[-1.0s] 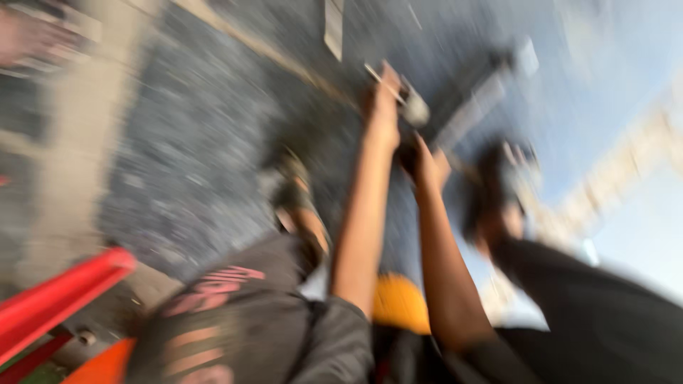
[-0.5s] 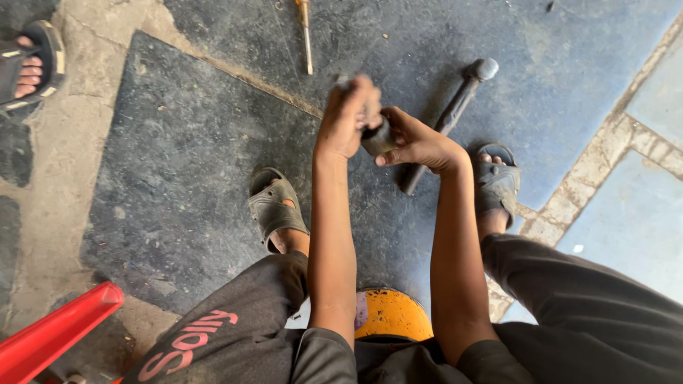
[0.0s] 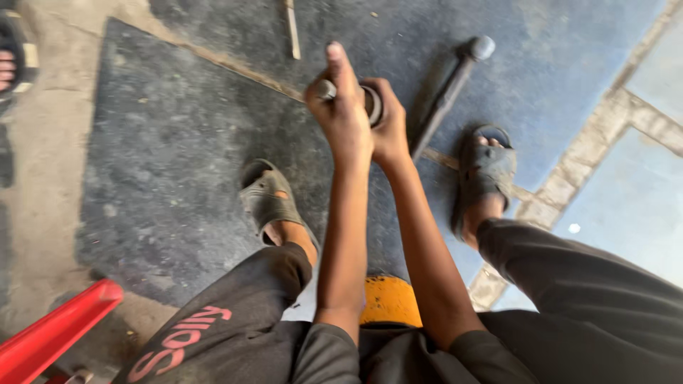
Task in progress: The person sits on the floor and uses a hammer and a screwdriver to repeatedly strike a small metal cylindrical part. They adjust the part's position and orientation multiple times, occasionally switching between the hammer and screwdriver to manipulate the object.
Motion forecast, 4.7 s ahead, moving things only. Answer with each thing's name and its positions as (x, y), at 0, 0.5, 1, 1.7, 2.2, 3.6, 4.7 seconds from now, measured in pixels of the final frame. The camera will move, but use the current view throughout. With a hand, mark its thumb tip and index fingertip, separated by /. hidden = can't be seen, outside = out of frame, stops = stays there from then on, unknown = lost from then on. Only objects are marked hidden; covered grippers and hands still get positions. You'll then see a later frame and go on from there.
metal cylindrical part with shaft: (366, 103) (375, 123) (381, 85) (372, 45) (355, 61) (329, 42) (340, 74)
hammer: (450, 91) (450, 91) (460, 107) (420, 127) (415, 93) (388, 99) (395, 102)
left hand: (336, 55)/(345, 103) (359, 135)/(346, 131) (379, 104)/(385, 126) (371, 64)/(367, 78) (351, 93)/(362, 105) (336, 89)/(351, 90) (353, 47)/(356, 69)
right hand: (334, 114)/(353, 82) (373, 127)/(378, 85) (437, 113)/(448, 106) (419, 124)/(412, 158) (419, 108)/(410, 136) (401, 121)/(403, 129) (411, 110)/(397, 141)

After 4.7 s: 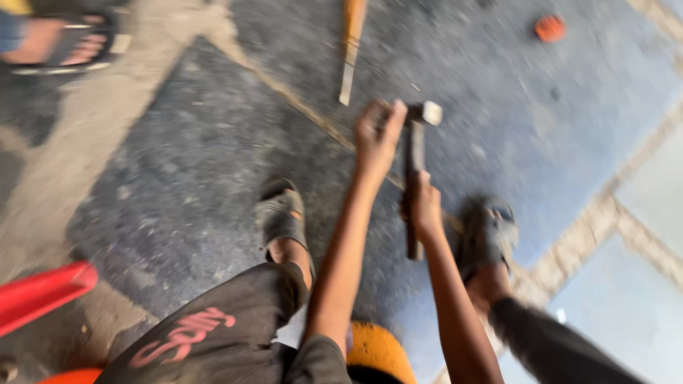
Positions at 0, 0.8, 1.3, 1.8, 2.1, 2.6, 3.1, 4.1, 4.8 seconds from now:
metal cylindrical part with shaft: (381, 124) (346, 105) (337, 89) (323, 102) (339, 109) (329, 110) (365, 118) outside outside
hammer: (416, 162) (396, 168) (380, 181) (383, 174) (392, 164) (379, 171) (408, 174) (431, 207) (431, 207)
left hand: (398, 105)/(395, 123) (271, 120)/(308, 108) (246, 142)/(287, 84) (220, 161)/(251, 67) (249, 134)/(286, 75) (211, 137)/(262, 66) (179, 194)/(262, 88) outside outside
right hand: (429, 173)/(409, 197) (410, 182)/(397, 210) (395, 191)/(383, 222) (399, 187)/(384, 218) (419, 200)/(386, 220) (404, 198)/(382, 218) (411, 186)/(419, 203) outside outside

